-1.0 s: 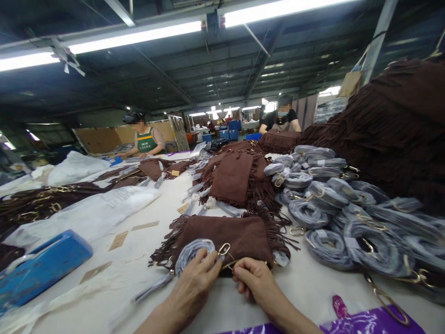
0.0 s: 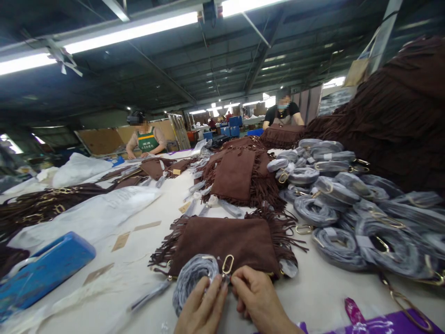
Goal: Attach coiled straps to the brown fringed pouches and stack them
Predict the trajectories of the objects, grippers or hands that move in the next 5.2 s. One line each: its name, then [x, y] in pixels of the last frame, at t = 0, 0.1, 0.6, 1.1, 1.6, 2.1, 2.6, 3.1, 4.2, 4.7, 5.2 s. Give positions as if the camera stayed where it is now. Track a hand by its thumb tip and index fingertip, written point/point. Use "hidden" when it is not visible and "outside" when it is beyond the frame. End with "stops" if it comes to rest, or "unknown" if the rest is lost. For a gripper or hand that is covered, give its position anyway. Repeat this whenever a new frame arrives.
coiled strap in plastic wrap: [196, 281] [196, 281] [199, 281] [199, 284] [200, 283] [202, 284] [202, 289] [210, 299] [215, 295] [212, 293] [210, 292]
left hand: [214, 309]/[224, 287] [215, 309]/[225, 288] [219, 313]/[227, 293] [217, 312]/[228, 296] [216, 300]/[231, 296] [217, 287]/[230, 281] [222, 276]/[226, 283] [218, 271]/[223, 282] [243, 267]/[247, 273] [243, 267]/[249, 278] [243, 268]/[252, 281]
right hand: [232, 277]/[233, 289] [232, 277]/[232, 290] [228, 277]/[227, 282] [226, 283]/[220, 284] [227, 282]/[226, 281] [228, 281]/[222, 280] [229, 282]/[222, 276] [235, 283]/[222, 280] [264, 250]/[262, 246] [253, 258]/[249, 259] [251, 260]/[250, 269]

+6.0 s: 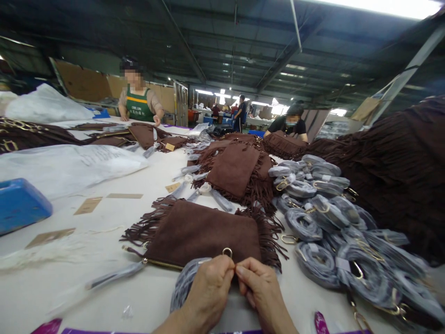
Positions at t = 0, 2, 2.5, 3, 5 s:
brown fringed pouch: [204, 236] [208, 233] [212, 235] [215, 233] [408, 237]
left hand: [230, 267]/[233, 284] [221, 261]/[222, 263] [153, 259]/[162, 234] [169, 261]/[174, 232] unknown

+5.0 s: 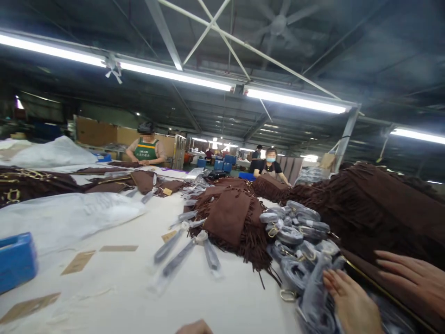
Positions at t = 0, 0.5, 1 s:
brown fringed pouch: [228, 215] [224, 220] [213, 232]

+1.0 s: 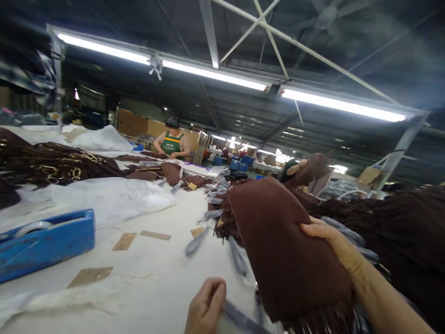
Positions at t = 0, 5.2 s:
brown fringed pouch: [289, 250] [230, 293]

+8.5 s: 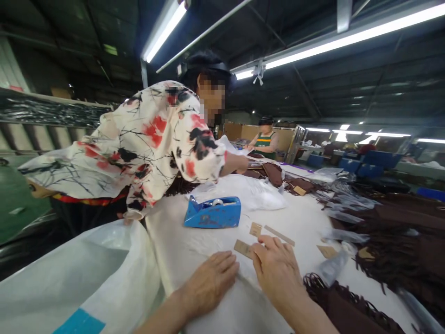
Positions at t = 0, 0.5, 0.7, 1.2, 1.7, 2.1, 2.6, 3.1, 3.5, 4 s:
thin plastic tag string: hidden hidden hidden hidden hidden [296, 302] [310, 301] outside hidden hidden
left hand: [231, 280]/[241, 268] [234, 282]/[240, 274] [232, 283]/[240, 272] [231, 281]/[241, 271] [230, 281]/[240, 269] [230, 280]/[239, 268] [232, 278]/[239, 265] [297, 313]/[298, 276] outside unknown
right hand: [254, 251]/[250, 258] [220, 226]/[221, 233] [220, 218]/[218, 225] [228, 219]/[225, 214] [297, 307]/[289, 299] [303, 297]/[298, 302] [335, 311]/[326, 312] unknown

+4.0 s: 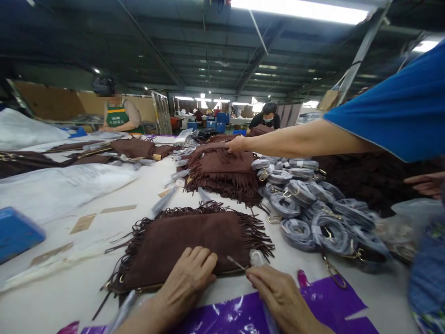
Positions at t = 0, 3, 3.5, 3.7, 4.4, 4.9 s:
brown fringed pouch: [191, 246] [197, 239] [196, 237] stops
right hand: [250, 277]/[247, 289] [253, 253]/[249, 258] [254, 251]/[249, 256] [252, 248]/[248, 253] stops

